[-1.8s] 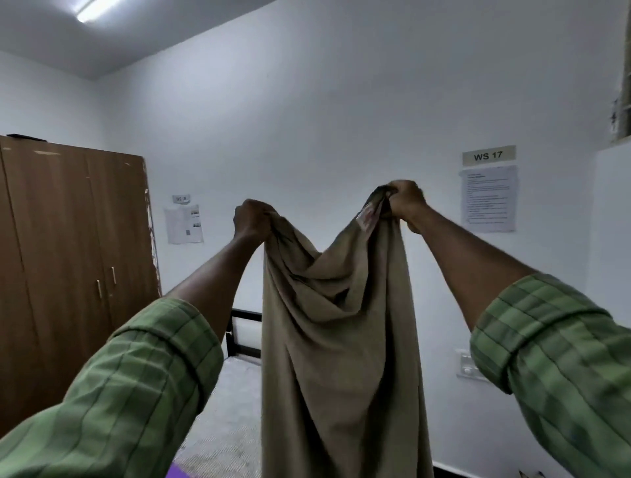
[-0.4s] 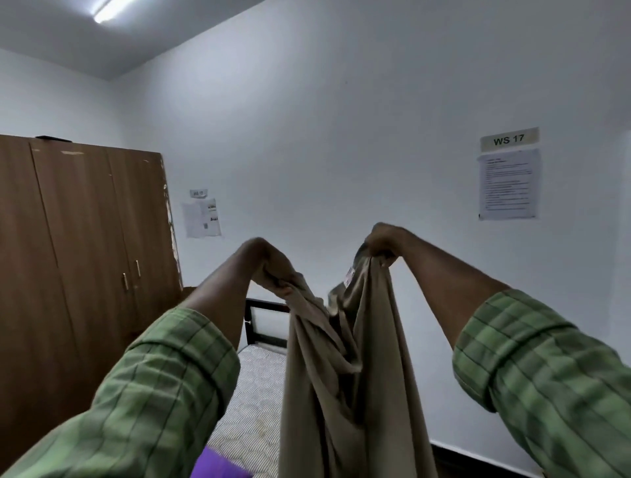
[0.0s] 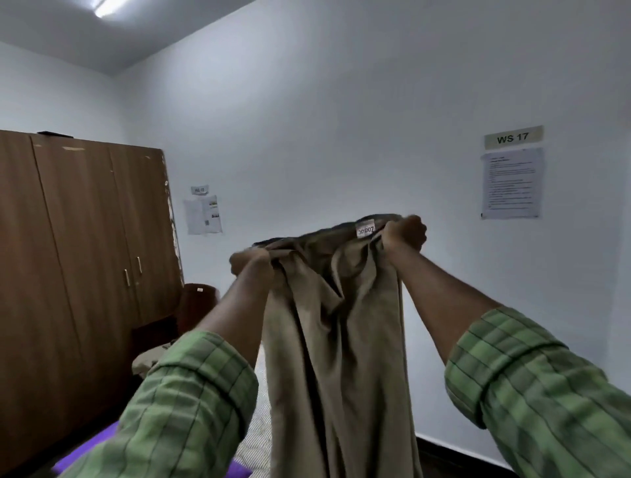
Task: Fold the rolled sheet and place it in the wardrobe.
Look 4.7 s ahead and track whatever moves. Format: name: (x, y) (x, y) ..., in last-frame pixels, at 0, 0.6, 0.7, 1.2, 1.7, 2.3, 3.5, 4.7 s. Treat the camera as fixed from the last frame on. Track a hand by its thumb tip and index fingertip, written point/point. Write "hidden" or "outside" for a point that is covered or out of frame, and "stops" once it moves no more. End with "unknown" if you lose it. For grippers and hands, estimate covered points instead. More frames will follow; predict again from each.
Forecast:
beige striped sheet: (340, 350) (342, 387) (343, 388) (343, 381) (341, 360) (346, 353) (324, 350) (243, 412)
left hand: (267, 255)/(262, 258) (324, 251)/(318, 262) (329, 250)/(322, 261) (331, 299)/(324, 263) (333, 245)/(318, 236) (339, 244)/(310, 236) (290, 215)/(288, 217) (151, 313)/(132, 285)
right hand: (398, 222)/(404, 224) (331, 266)/(330, 270) (320, 270)/(327, 275) (361, 250)/(347, 252) (391, 220)/(378, 222) (381, 210)/(372, 212) (362, 225)/(352, 220) (208, 278)/(212, 257)

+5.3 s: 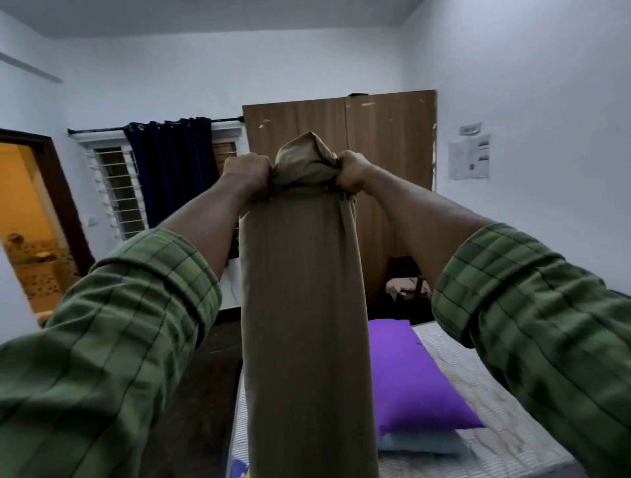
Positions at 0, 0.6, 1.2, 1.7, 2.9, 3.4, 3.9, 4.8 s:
beige striped sheet: (306, 315) (287, 292) (301, 280) (306, 374) (307, 447) (316, 438) (311, 445) (307, 398)
left hand: (269, 194)/(265, 181) (258, 210)/(260, 212) (273, 217)/(277, 216) (264, 312)/(263, 313) outside (312, 422)/(315, 421) (305, 409)/(309, 395) (288, 351)/(291, 348)
right hand: (327, 190)/(333, 182) (307, 196)/(299, 198) (310, 211)/(304, 207) (317, 293)/(315, 289) outside (322, 426)/(325, 425) (314, 409)/(320, 394) (315, 350)/(310, 347)

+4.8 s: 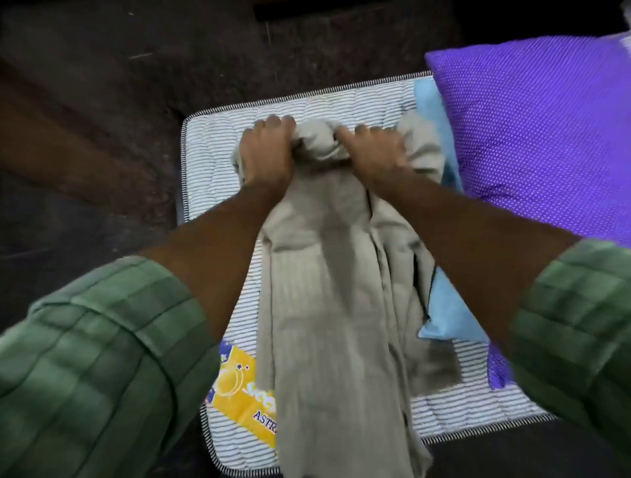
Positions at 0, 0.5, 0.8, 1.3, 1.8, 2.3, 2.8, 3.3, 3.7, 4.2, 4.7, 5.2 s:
beige striped sheet: (335, 281) (351, 321) (349, 324) (345, 312) (353, 316) (355, 325) (350, 325) (349, 350) (327, 412) outside outside outside
left hand: (279, 147)/(286, 134) (301, 352)/(318, 329) (307, 263)/(314, 239) (305, 239)/(307, 220) (326, 368)/(334, 340) (337, 335)/(336, 288) (348, 371)/(346, 378) (337, 357)/(348, 351) (299, 408)/(305, 388) outside outside outside
right hand: (355, 147)/(342, 131) (379, 351)/(372, 341) (365, 255)/(370, 212) (359, 239)/(350, 222) (393, 374)/(380, 345) (362, 318)/(364, 262) (359, 320)/(342, 264) (366, 355)/(357, 335) (353, 428)/(347, 376) outside outside outside

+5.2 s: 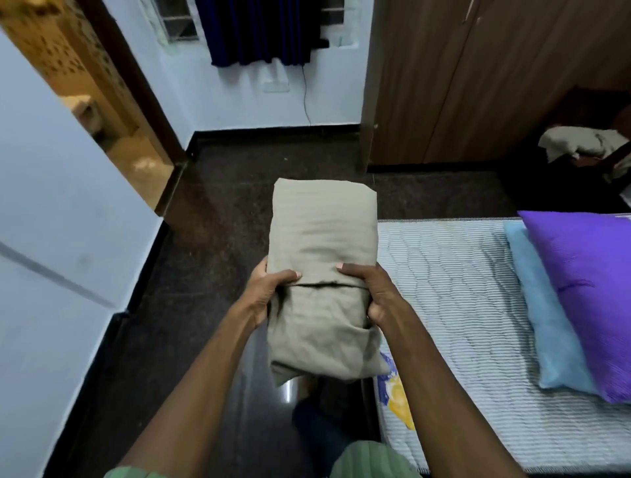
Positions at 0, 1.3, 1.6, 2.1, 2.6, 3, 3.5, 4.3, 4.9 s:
beige striped sheet: (323, 278) (362, 47) (404, 36) (464, 21) (504, 8) (522, 8) (523, 17) (508, 24) (492, 10)
wooden wardrobe door with metal handle: (412, 69) (412, 69) (412, 69) (412, 69) (412, 69) outside outside outside (273, 30)
left hand: (302, 278)/(293, 258) (359, 50)/(362, 53) (403, 34)/(405, 41) (461, 22)/(459, 31) (485, 3)/outside (486, 2)/(476, 3) (485, 7)/(472, 16) (457, 12)/(440, 36) (463, 11)/(465, 14)
right hand: (333, 270)/(341, 256) (373, 49)/(384, 61) (415, 35)/(423, 50) (482, 25)/(474, 25) (513, 22)/(507, 21) (524, 14)/(516, 15) (517, 12)/(504, 17) (493, 24)/(483, 27) (493, 3)/(481, 8)

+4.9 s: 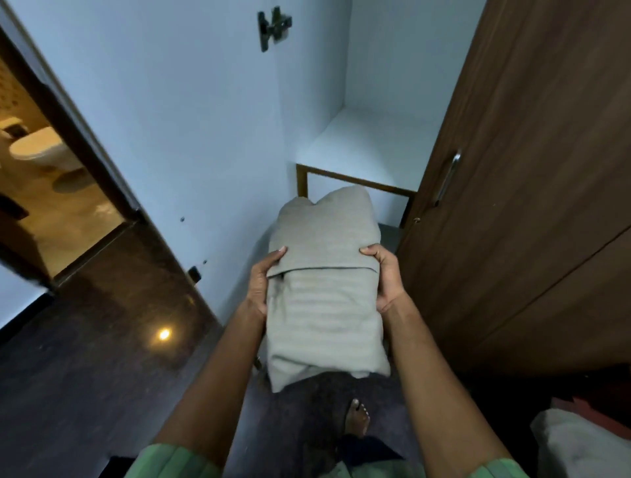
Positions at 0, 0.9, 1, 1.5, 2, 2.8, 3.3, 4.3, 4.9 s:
beige striped sheet: (325, 284) (353, 141) (356, 131) (354, 125) (356, 122) (354, 121) (358, 124) stops
wooden wardrobe door with metal handle: (182, 148) (182, 148) (182, 148) (182, 148) (182, 148) (182, 148) (182, 148) (182, 148) (250, 146)
left hand: (290, 253)/(303, 253) (345, 104)/(347, 108) (350, 95)/(345, 99) (359, 134)/(356, 121) (356, 154)/(364, 121) (355, 157)/(362, 139) (334, 173)/(340, 151) (190, 242)/(166, 238) (245, 229)/(252, 259)
right hand: (359, 254)/(343, 249) (380, 114)/(388, 123) (383, 105)/(393, 114) (362, 133)/(372, 118) (361, 149)/(377, 156) (359, 150)/(368, 132) (347, 180)/(361, 158) (238, 252)/(251, 220) (257, 264)/(300, 213)

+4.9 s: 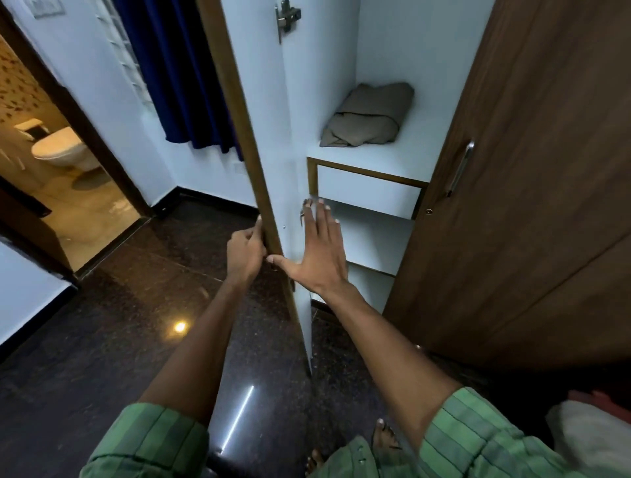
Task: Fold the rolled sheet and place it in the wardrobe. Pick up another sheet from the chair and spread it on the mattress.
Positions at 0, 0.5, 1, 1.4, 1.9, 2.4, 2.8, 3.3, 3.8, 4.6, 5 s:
wooden wardrobe door with metal handle: (261, 138) (355, 118) (375, 95) (364, 88) (364, 88) (364, 88) hidden hidden hidden hidden hidden
crumpled beige sheet: (592, 439) (592, 439) (592, 439) (592, 439) (592, 439) (592, 439) (592, 439) (592, 439) outside outside outside
left hand: (257, 221)/(265, 251) (392, 188)/(394, 215) (415, 159)/(416, 186) (404, 203)/(396, 204) (443, 250)/(438, 248) (591, 356)/(602, 335) outside outside outside outside outside
right hand: (270, 255)/(311, 204) (408, 207)/(467, 181) (430, 183)/(487, 177) (437, 191)/(490, 178) (458, 253)/(506, 251) (596, 384)/outside outside outside outside outside outside

